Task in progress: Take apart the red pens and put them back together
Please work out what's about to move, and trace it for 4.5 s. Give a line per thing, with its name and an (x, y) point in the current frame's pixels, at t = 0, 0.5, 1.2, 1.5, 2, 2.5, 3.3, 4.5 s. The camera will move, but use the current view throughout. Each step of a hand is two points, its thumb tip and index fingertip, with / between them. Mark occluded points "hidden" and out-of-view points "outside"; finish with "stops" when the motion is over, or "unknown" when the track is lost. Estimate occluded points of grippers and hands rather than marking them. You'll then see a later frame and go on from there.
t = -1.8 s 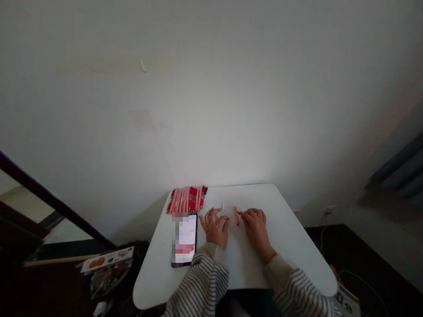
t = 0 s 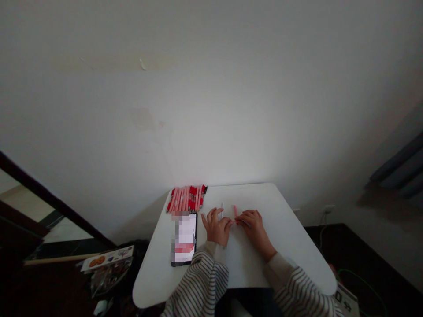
right hand: (238, 221)/(235, 220) (239, 219)/(238, 219) (240, 219)/(239, 220) (239, 219)/(238, 220) (239, 220)/(238, 220) (242, 219)/(236, 214) (243, 215)/(241, 214) (241, 218)/(237, 212)

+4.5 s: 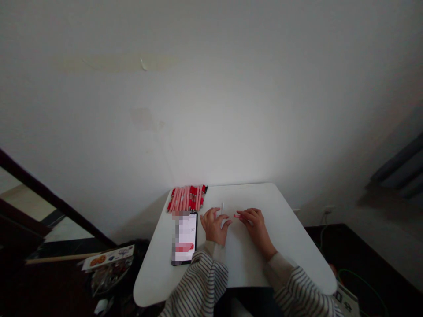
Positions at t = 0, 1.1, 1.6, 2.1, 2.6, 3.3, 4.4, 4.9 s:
white pen refill: (223, 210) (223, 210) (223, 210) (223, 210) (223, 210) (222, 211) (232, 218) (237, 212)
left hand: (229, 221)/(228, 218) (224, 217)/(224, 217) (224, 217)/(224, 217) (223, 217)/(223, 217) (222, 223)/(222, 217) (222, 222)/(221, 220) (224, 219)/(226, 218) (217, 221)/(218, 217)
right hand: (241, 218)/(237, 212) (250, 212)/(250, 208) (245, 215)/(245, 212) (249, 213)/(249, 208) (242, 217)/(239, 215) (244, 217)/(240, 211) (240, 219)/(238, 216) (244, 215)/(242, 212)

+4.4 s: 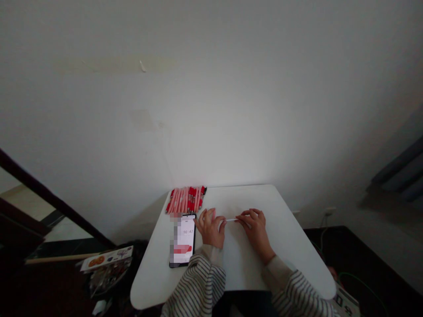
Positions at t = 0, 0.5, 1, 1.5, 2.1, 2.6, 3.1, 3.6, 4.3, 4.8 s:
pink pen lower barrel: (213, 214) (213, 214) (213, 214) (213, 214) (213, 214) (213, 214) (213, 214) (214, 214) (220, 217) (222, 216)
left hand: (223, 221)/(224, 220) (216, 223)/(217, 219) (216, 222)/(218, 221) (217, 221)/(220, 220) (218, 220)/(221, 220) (221, 219)/(224, 221) (221, 219)/(222, 213) (216, 222)/(214, 212) (216, 220)/(216, 218) (217, 219)/(218, 216)

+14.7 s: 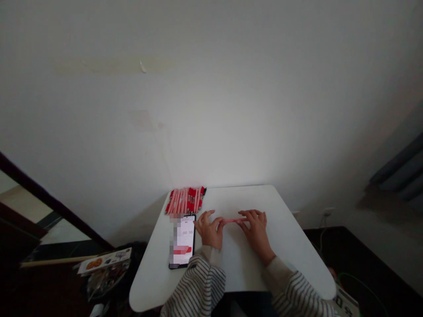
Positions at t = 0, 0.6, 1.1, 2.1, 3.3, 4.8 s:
pink pen upper barrel with clip: (243, 219) (242, 221) (243, 219) (247, 219) (260, 222) (261, 222)
pink pen lower barrel: (229, 221) (229, 222) (230, 221) (230, 220) (247, 227) (248, 227)
left hand: (223, 220)/(223, 220) (225, 222)/(224, 222) (224, 222)/(223, 220) (223, 222)/(223, 219) (237, 233)/(232, 222) (236, 234)/(232, 222)
right hand: (239, 221)/(239, 213) (241, 219)/(240, 218) (240, 219)/(241, 217) (243, 220)/(247, 213) (271, 212)/(268, 221) (271, 212)/(266, 219)

